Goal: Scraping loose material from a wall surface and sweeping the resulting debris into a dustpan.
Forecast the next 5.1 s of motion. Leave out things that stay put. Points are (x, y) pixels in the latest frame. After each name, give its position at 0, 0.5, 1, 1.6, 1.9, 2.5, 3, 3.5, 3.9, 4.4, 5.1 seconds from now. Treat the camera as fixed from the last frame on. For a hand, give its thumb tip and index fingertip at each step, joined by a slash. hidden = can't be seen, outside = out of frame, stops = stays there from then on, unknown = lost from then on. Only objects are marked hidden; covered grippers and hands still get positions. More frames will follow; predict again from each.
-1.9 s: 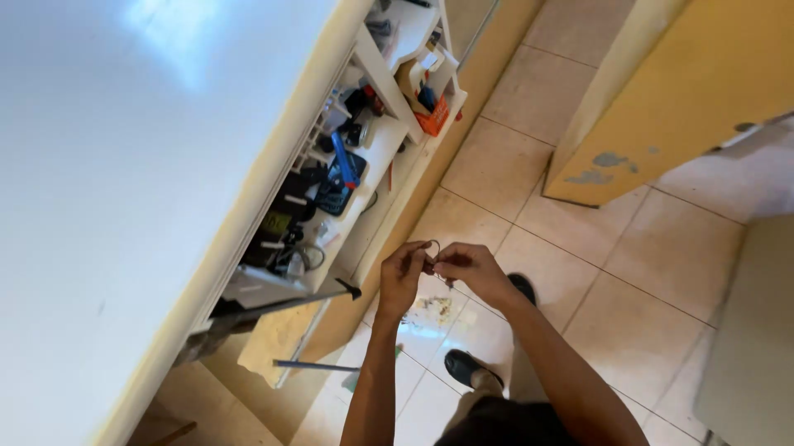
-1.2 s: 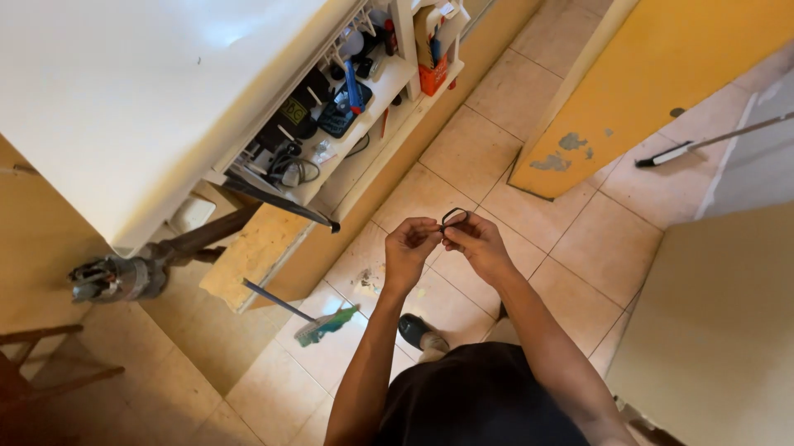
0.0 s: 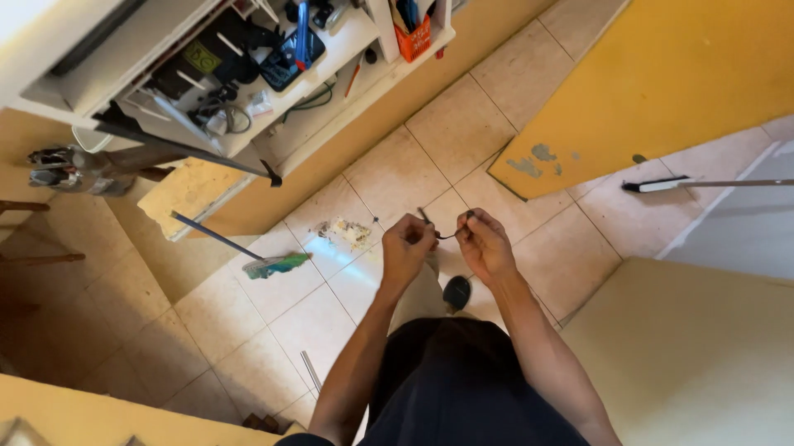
short black cable: (444, 237) (424, 179) (430, 133) (430, 45) outside hidden hidden hidden hidden hidden hidden
left hand: (432, 228)/(431, 230) (400, 183)/(403, 186) (425, 147)/(426, 157) (409, 49)/(410, 49) outside outside outside outside (368, 133)/(367, 138) (340, 211)/(376, 183) (331, 339)/(307, 331)
right hand: (470, 218)/(467, 218) (438, 167)/(433, 154) (440, 111)/(442, 110) (436, 42)/(440, 20) outside outside outside outside (404, 138)/(406, 149) (356, 229)/(334, 211) (306, 312)/(303, 344)

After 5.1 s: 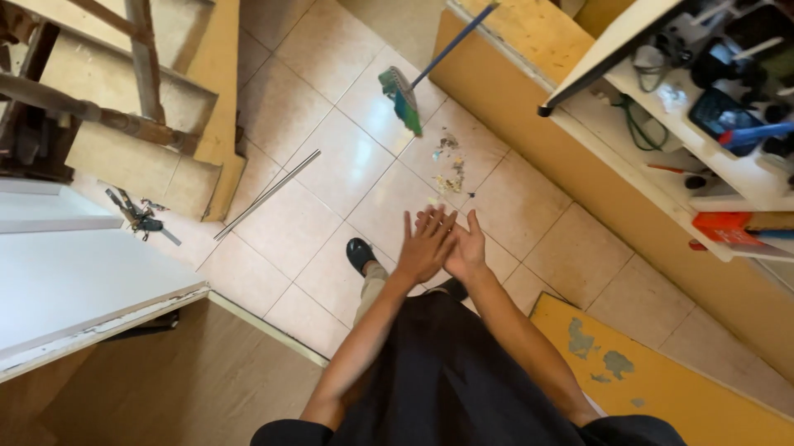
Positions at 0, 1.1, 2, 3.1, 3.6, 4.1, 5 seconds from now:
left hand: (454, 240)/(450, 211) (309, 49)/(307, 39) outside outside outside outside outside
right hand: (473, 209)/(431, 208) (402, 30)/(385, 38) outside outside outside outside outside

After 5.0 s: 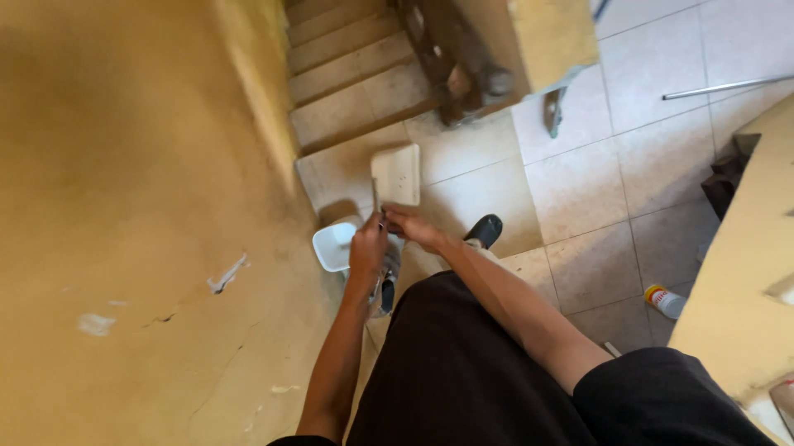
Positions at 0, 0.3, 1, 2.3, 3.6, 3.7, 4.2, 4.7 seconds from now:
white long-handled dustpan: (396, 176) (460, 176) (564, 179) (580, 124) (608, 101) (607, 94) (608, 80) (604, 85)
green broom with blue handle: (556, 107) (556, 107) (556, 107) (556, 107) outside outside outside outside
left hand: (386, 219)/(382, 215) (492, 221)/(485, 214) (663, 219)/(655, 208) (782, 93)/(768, 92) outside outside outside outside
right hand: (388, 212)/(381, 207) (481, 207)/(463, 207) (605, 202)/(595, 197) outside outside outside outside outside

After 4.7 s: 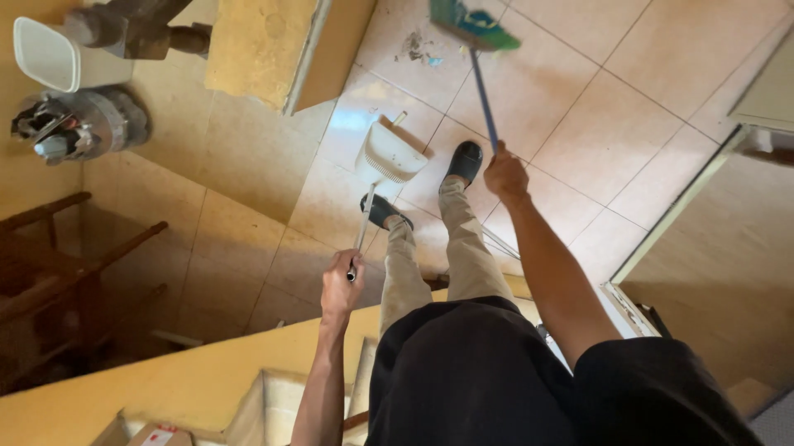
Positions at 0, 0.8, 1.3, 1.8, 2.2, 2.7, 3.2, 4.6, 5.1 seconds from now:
white long-handled dustpan: (390, 154) (462, 135) (511, 120) (709, 32) outside outside (506, 79) (430, 209) (439, 180)
green broom with blue handle: (473, 50) (529, 81) (579, 62) (718, 5) outside outside (540, 41) (400, 89) (454, 52)
left hand: (357, 259)/(356, 252) (411, 226)/(410, 221) (463, 197)/(459, 193) (615, 116)/(609, 114) (715, 55)/(714, 50) (640, 93)/(637, 86) (479, 204)/(476, 197) (474, 295)/(472, 290) (478, 276)/(475, 271)
right hand: (494, 157)/(502, 141) (552, 201)/(559, 189) (590, 212)/(594, 203) (749, 106)/(752, 102) outside (774, 6)/(763, 5) (590, 123)/(586, 118) (485, 102)/(466, 89) (567, 91)/(548, 72)

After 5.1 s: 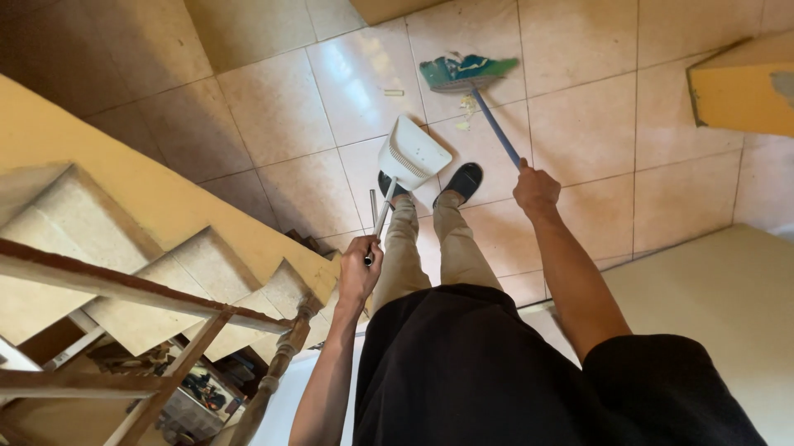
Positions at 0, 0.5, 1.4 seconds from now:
white long-handled dustpan: (412, 154) (414, 136) (426, 123)
green broom with blue handle: (475, 92) (498, 70) (484, 98)
left hand: (376, 244)/(375, 239) (387, 213)/(387, 208) (412, 181)/(408, 177)
right hand: (525, 181)/(524, 159) (537, 180)/(542, 165) (516, 217)/(522, 202)

